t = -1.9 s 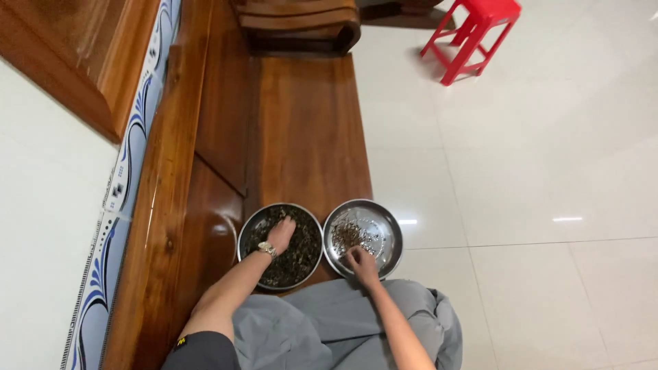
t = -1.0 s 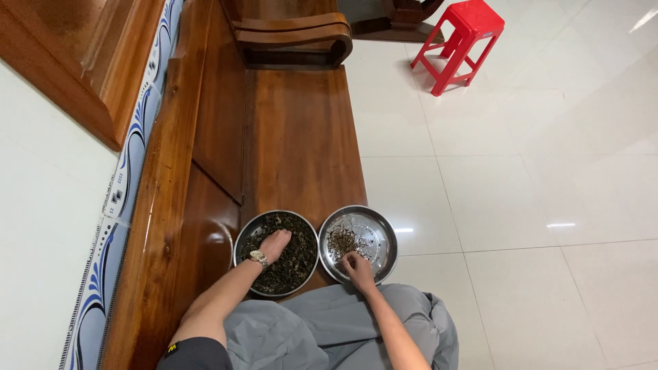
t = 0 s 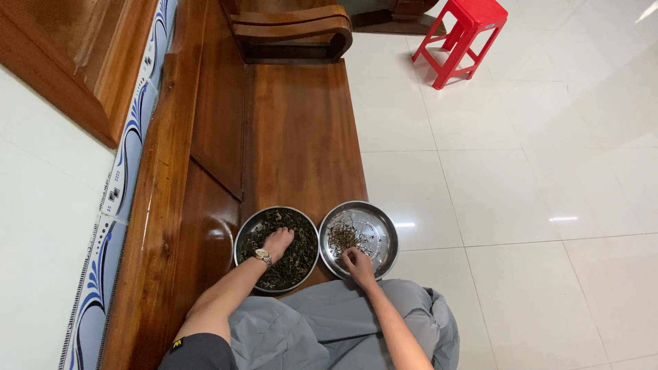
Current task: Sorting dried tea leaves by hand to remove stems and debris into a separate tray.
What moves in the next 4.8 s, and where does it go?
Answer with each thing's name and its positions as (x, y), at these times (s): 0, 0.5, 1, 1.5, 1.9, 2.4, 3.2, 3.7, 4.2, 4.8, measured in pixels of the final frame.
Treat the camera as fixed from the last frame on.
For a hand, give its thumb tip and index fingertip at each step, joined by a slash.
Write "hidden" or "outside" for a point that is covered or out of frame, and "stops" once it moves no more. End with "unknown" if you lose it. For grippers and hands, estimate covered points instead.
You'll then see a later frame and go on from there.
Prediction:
small dried tea stem: hidden (317, 237) (342, 252) (344, 251) hidden hidden hidden hidden hidden hidden
left hand: (282, 241)/(288, 236) (307, 251)/(316, 244) (334, 255)/(345, 252) (321, 253)/(322, 245) (304, 254)/(303, 239) (296, 248)/(301, 235) (283, 239)/(287, 232) (272, 239)/(277, 233) stops

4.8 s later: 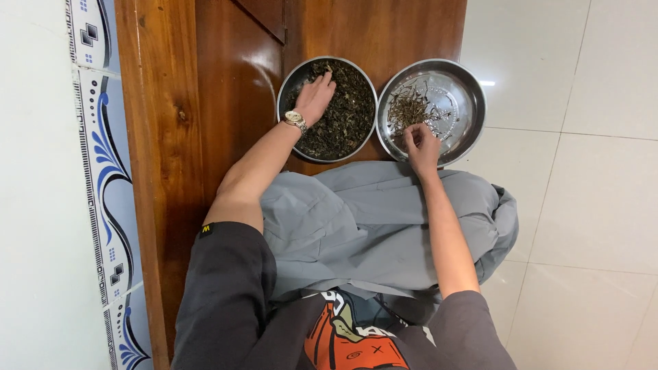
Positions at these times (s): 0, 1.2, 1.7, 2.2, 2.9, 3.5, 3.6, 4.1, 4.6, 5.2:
left hand: (320, 96)/(330, 87) (332, 94)/(334, 93) (397, 121)/(392, 123) (397, 128)/(396, 121) (340, 91)/(346, 77) (329, 95)/(328, 88) (332, 97)/(329, 90) (325, 94)/(329, 91) (336, 87)/(339, 78) (338, 93)/(342, 80)
right hand: (407, 128)/(407, 130) (404, 129)/(406, 129) (398, 121)/(393, 123) (395, 125)/(395, 127) (405, 122)/(407, 122) (396, 123)/(399, 127) (396, 121)/(398, 126) (397, 121)/(396, 124) (399, 120)/(399, 122) (403, 117)/(402, 120)

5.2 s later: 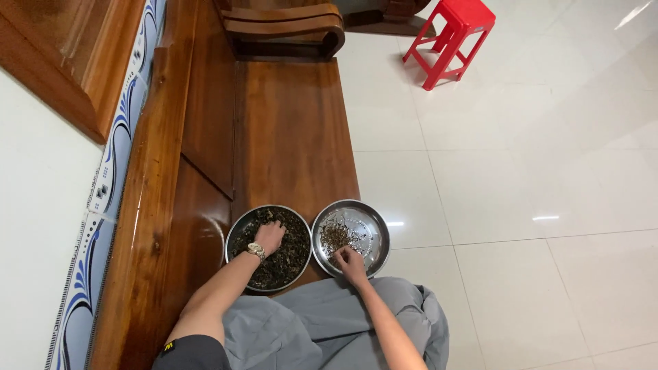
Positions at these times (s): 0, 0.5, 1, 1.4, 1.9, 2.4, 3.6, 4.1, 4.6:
small dried tea stem: hidden hidden hidden hidden (305, 226) (332, 251) hidden hidden hidden
left hand: (280, 240)/(282, 230) (274, 236)/(280, 231) (272, 235)/(280, 230) (273, 234)/(281, 228) (290, 238)/(298, 236) (322, 252)/(329, 252) (273, 232)/(279, 225) (281, 239)/(279, 233) (284, 235)/(289, 230)

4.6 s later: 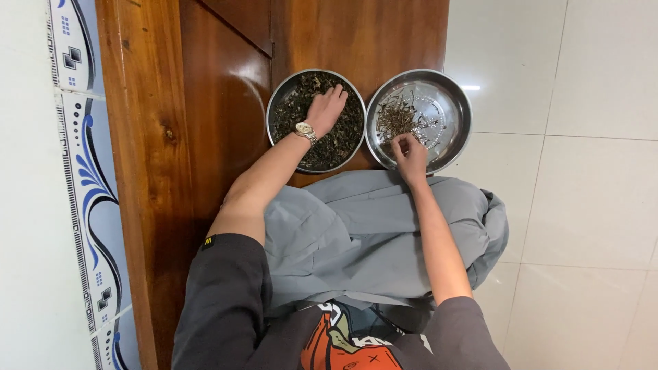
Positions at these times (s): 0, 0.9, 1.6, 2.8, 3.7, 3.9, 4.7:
small dried tea stem: hidden hidden hidden hidden (349, 97) (351, 95) (387, 128)
left hand: (334, 105)/(341, 100) (335, 104)/(338, 101) (334, 111)/(339, 103) (350, 111)/(343, 110) (349, 110)/(345, 109) (348, 115)/(350, 104) (379, 129)/(377, 125)

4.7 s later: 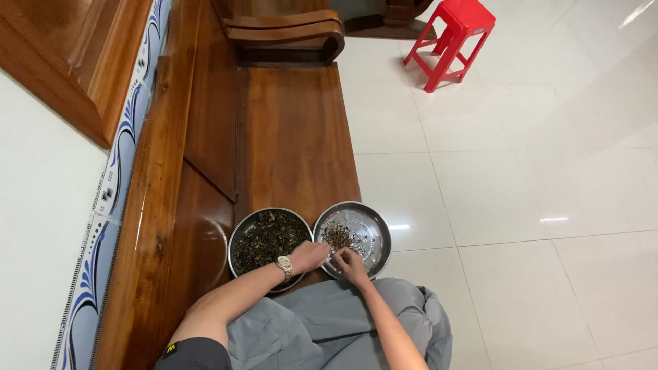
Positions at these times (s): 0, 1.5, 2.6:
left hand: (326, 255)/(324, 252) (293, 250)/(298, 246) (294, 252)/(304, 239)

